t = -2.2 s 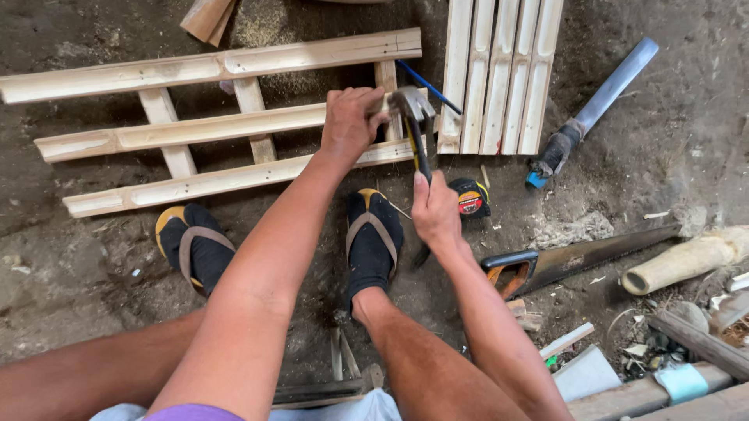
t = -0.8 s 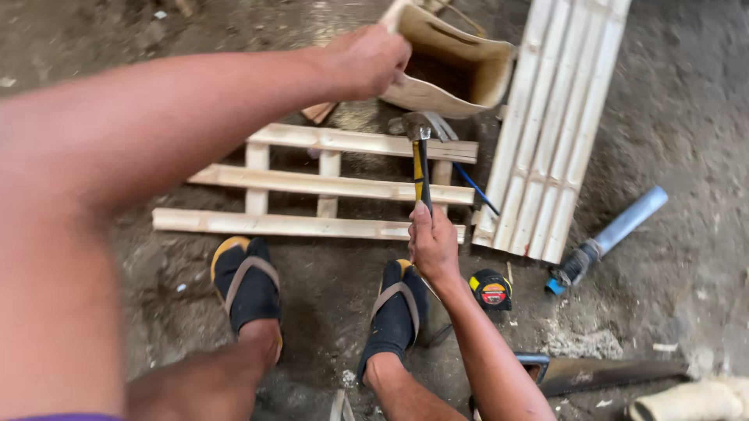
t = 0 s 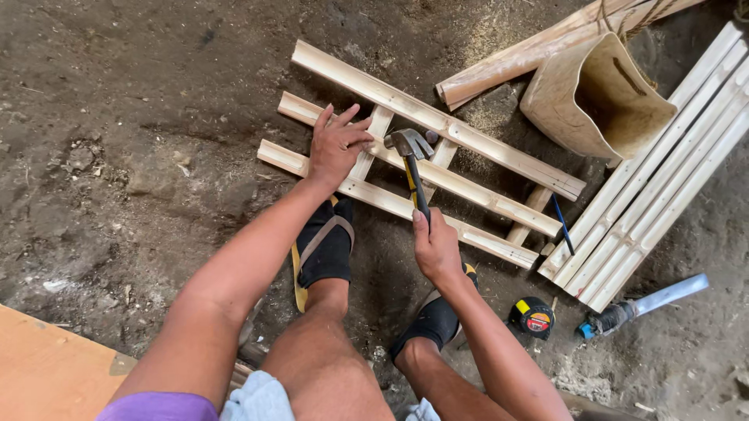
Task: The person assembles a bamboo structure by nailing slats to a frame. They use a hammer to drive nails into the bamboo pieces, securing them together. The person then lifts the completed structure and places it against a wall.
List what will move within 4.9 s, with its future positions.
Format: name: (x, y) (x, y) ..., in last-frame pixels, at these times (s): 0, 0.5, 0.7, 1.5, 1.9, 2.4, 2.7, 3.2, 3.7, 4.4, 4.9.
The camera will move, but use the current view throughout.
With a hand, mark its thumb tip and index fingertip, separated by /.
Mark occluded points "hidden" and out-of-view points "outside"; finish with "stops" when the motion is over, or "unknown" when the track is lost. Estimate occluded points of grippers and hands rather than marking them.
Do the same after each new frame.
claw hammer with yellow and black handle: (415, 182) (411, 180) (412, 184) (426, 192) (429, 203) (397, 180) (414, 184) (399, 173) (429, 141) (426, 134) (488, 159)
bamboo slat frame with crosspieces: (419, 164) (419, 164) (419, 164) (419, 164) (419, 164) (419, 164) (419, 164) (419, 164) (420, 131) stops
left hand: (367, 142)/(370, 140) (369, 155)/(370, 143) (368, 154)/(368, 122) (350, 139)/(365, 125) (348, 144)/(361, 128) (350, 142)/(365, 128) (350, 143)/(364, 129) (347, 142)/(363, 127) (355, 97)/(374, 87) (358, 94)/(378, 86) (442, 120)/(444, 125)
right hand: (414, 211)/(421, 223) (412, 210)/(419, 218) (414, 215)/(421, 224) (422, 229)/(421, 226) (417, 227)/(418, 216) (413, 211)/(417, 213) (412, 211)/(418, 212) (407, 205)/(416, 217) (429, 175)/(428, 196) (425, 172)/(424, 184) (480, 197)/(467, 215)

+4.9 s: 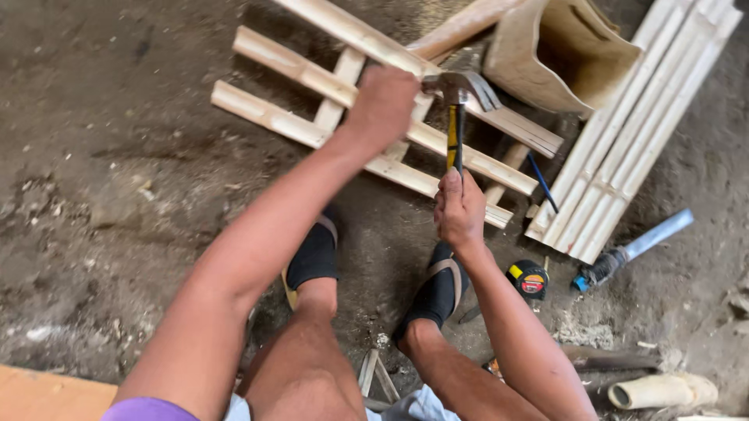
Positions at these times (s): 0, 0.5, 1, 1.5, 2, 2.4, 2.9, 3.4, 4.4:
claw hammer with yellow and black handle: (455, 131) (512, 153) (506, 141) (512, 142) (427, 165) (430, 174) (429, 167) (430, 156) (424, 158)
left hand: (404, 98)/(407, 102) (537, 77)/(538, 62) (529, 67)/(534, 51) (556, 63)/(554, 51) (424, 120)/(425, 94) (415, 123)/(417, 121) (415, 126)/(418, 126) (395, 130)/(405, 111) (394, 126)/(403, 108)
right hand: (453, 172)/(444, 192) (553, 180)/(526, 190) (563, 173)/(537, 185) (565, 171)/(539, 185) (467, 199)/(463, 214) (455, 202)/(454, 214) (449, 194)/(448, 207) (450, 192)/(452, 200) (450, 194)/(453, 202)

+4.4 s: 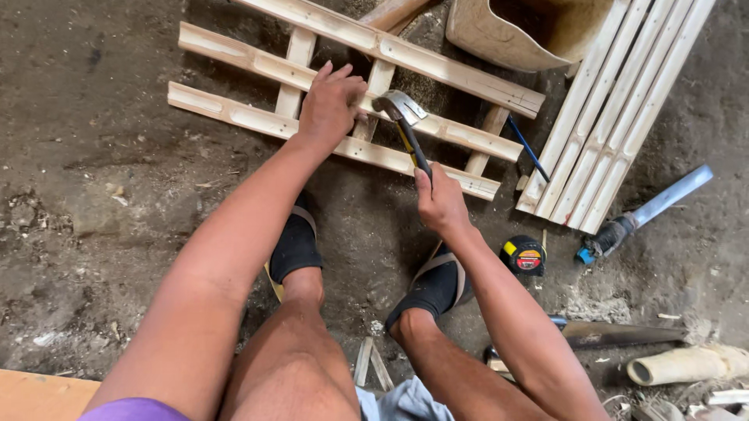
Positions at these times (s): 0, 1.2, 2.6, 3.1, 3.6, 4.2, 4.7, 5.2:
claw hammer with yellow and black handle: (411, 143) (438, 205) stops
beige plastic bucket with rope handle: (527, 28) (527, 28) (566, 26) (558, 38) stops
split bamboo slat: (398, 14) (398, 14) outside outside (465, 7) (450, 10) stops
split bamboo slat: hidden hidden outside outside outside outside (459, 61) (328, 79)
left hand: (361, 112)/(366, 92) (587, 255)/(585, 252) outside outside (411, 15)/outside outside (418, 88)/(416, 85) (377, 121)/(388, 101)
right hand: (420, 176)/(427, 184) (589, 262)/(580, 259) (523, 49)/(527, 49) (499, 52)/(519, 29) (375, 99)/(417, 51) (408, 61)/(417, 39) (404, 143)/(408, 120) (494, 147)/(500, 144)

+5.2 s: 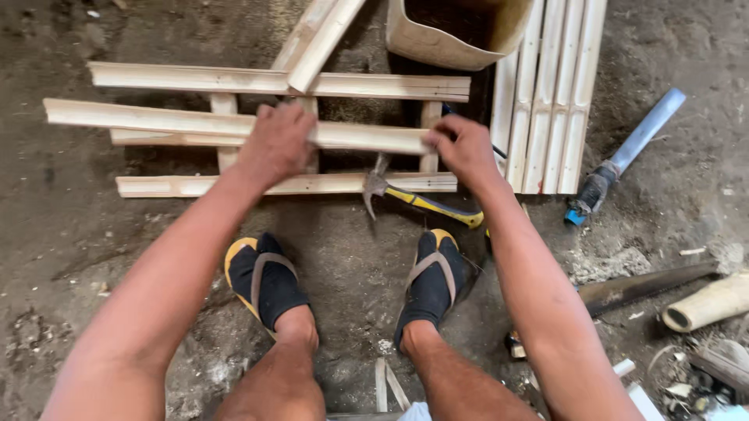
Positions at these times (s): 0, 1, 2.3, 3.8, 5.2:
claw hammer with yellow and black handle: (412, 200) (412, 200) (399, 192) (457, 153) (443, 168)
split bamboo slat: (240, 126) (286, 109) stops
left hand: (307, 148)/(312, 126) (466, 25)/(464, 22) (429, 102)/(431, 95) (436, 115)/(437, 111) (423, 118)/(420, 100)
right hand: (428, 138)/(435, 133) (497, 77)/(497, 75) (426, 207)/(435, 191) (471, 191)/(469, 193) (457, 202)/(457, 198)

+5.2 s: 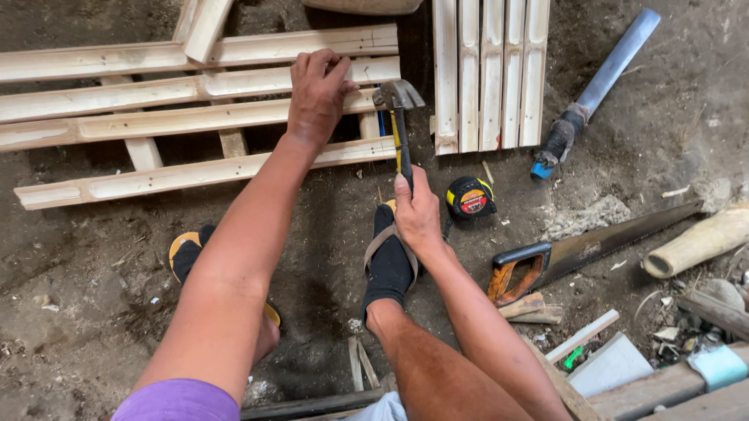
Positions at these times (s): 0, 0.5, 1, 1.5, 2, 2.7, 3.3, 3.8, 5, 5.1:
claw hammer with yellow and black handle: (400, 138) (406, 104) (429, 124) (396, 103) (411, 110) (438, 31) (438, 29) (425, 38) (264, 110) (261, 109)
left hand: (357, 85)/(349, 64) (356, 88)/(350, 68) (354, 91)/(351, 70) (355, 87)/(349, 70) (354, 90)/(351, 72) outside outside outside (218, 91)/(215, 86) (219, 92)/(216, 91)
right hand: (400, 175)/(404, 170) (402, 151)/(408, 160) (411, 155)/(411, 151) (401, 150)/(407, 158) (406, 142)/(411, 157) (438, 89)/(428, 116) (438, 80)/(427, 110) (422, 87)/(411, 114) (279, 152)/(305, 168) (271, 153)/(298, 166)

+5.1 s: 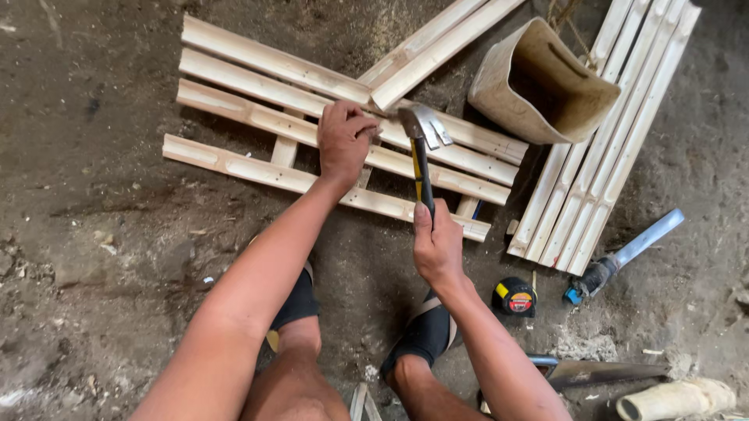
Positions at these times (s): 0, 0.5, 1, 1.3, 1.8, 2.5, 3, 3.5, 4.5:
claw hammer with yellow and black handle: (421, 166) (411, 175) (436, 185) (436, 155) (418, 172) (489, 162) (584, 170) (579, 171) (336, 138)
left hand: (377, 131)/(376, 129) (360, 144)/(353, 114) (353, 148)/(354, 111) (353, 145)/(355, 108) (350, 149)/(352, 116) (413, 133)/(431, 100) (517, 112)/(520, 100) (545, 104)/(544, 99) (296, 101)/(299, 100)
right hand: (418, 205)/(421, 220) (411, 213)/(417, 227) (423, 223)/(416, 226) (424, 203)/(421, 208) (417, 205)/(424, 198) (479, 204)/(469, 218) (567, 198)/(544, 215) (561, 204)/(537, 219) (339, 174)/(353, 192)

